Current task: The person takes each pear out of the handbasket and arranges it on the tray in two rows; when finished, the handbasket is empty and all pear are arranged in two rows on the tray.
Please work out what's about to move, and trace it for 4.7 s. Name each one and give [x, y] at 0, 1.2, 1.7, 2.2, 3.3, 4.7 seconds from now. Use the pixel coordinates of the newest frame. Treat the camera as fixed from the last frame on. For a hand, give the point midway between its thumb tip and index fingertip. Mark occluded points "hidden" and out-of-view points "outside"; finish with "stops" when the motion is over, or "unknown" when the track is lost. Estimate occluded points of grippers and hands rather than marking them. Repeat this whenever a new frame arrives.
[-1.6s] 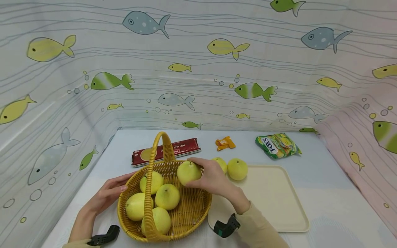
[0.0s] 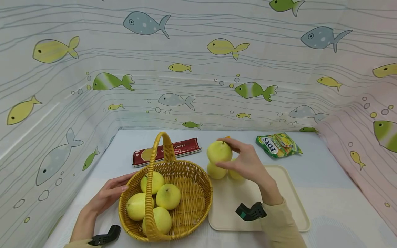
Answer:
yellow pear: [220, 153] [256, 157] [263, 158] [263, 159] [259, 168] [259, 168]
right hand: [214, 154] [253, 156] [260, 157] [259, 159] [254, 167] [253, 167]

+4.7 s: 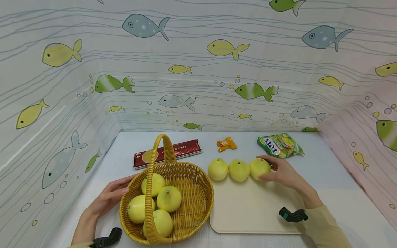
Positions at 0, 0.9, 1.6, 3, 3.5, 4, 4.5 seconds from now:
right hand: [255, 168] [256, 166] [257, 161] [251, 159] [230, 167] [204, 174] [182, 179]

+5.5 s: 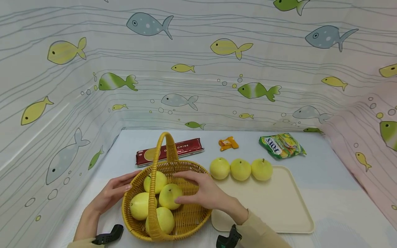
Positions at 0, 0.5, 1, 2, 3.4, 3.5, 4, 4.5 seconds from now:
yellow pear: [171, 196] [171, 196] [171, 196] [172, 197] [177, 199] [177, 198] [177, 199] [181, 191]
right hand: [171, 189] [170, 192] [169, 194] [169, 197] [170, 200] [171, 200] [171, 200] [175, 192]

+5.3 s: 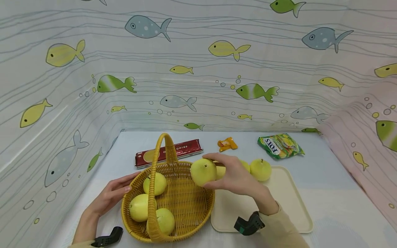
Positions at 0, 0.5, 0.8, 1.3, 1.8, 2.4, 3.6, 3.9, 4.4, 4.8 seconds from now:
yellow pear: [203, 172] [215, 166] [224, 162] [233, 156] [246, 153] [270, 158] [284, 160] [285, 162] [284, 165] [283, 168]
right hand: [199, 173] [211, 167] [220, 163] [230, 157] [245, 153] [269, 157] [284, 159] [285, 159] [283, 163] [281, 166]

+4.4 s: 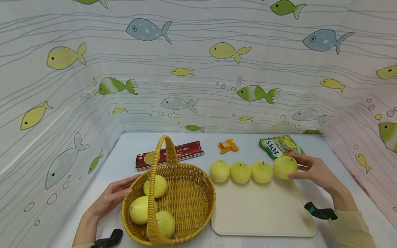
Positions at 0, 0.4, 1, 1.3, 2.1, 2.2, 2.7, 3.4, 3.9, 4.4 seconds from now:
right hand: [285, 165] [283, 168] [281, 170] [281, 170] [281, 170] [281, 170] [283, 166] [284, 154] [270, 158] [255, 164]

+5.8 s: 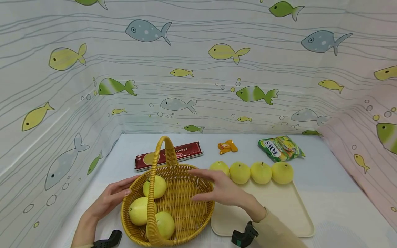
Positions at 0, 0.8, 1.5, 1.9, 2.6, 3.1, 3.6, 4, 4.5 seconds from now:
right hand: [186, 185] [165, 198] [156, 213] [158, 216] [158, 226] stops

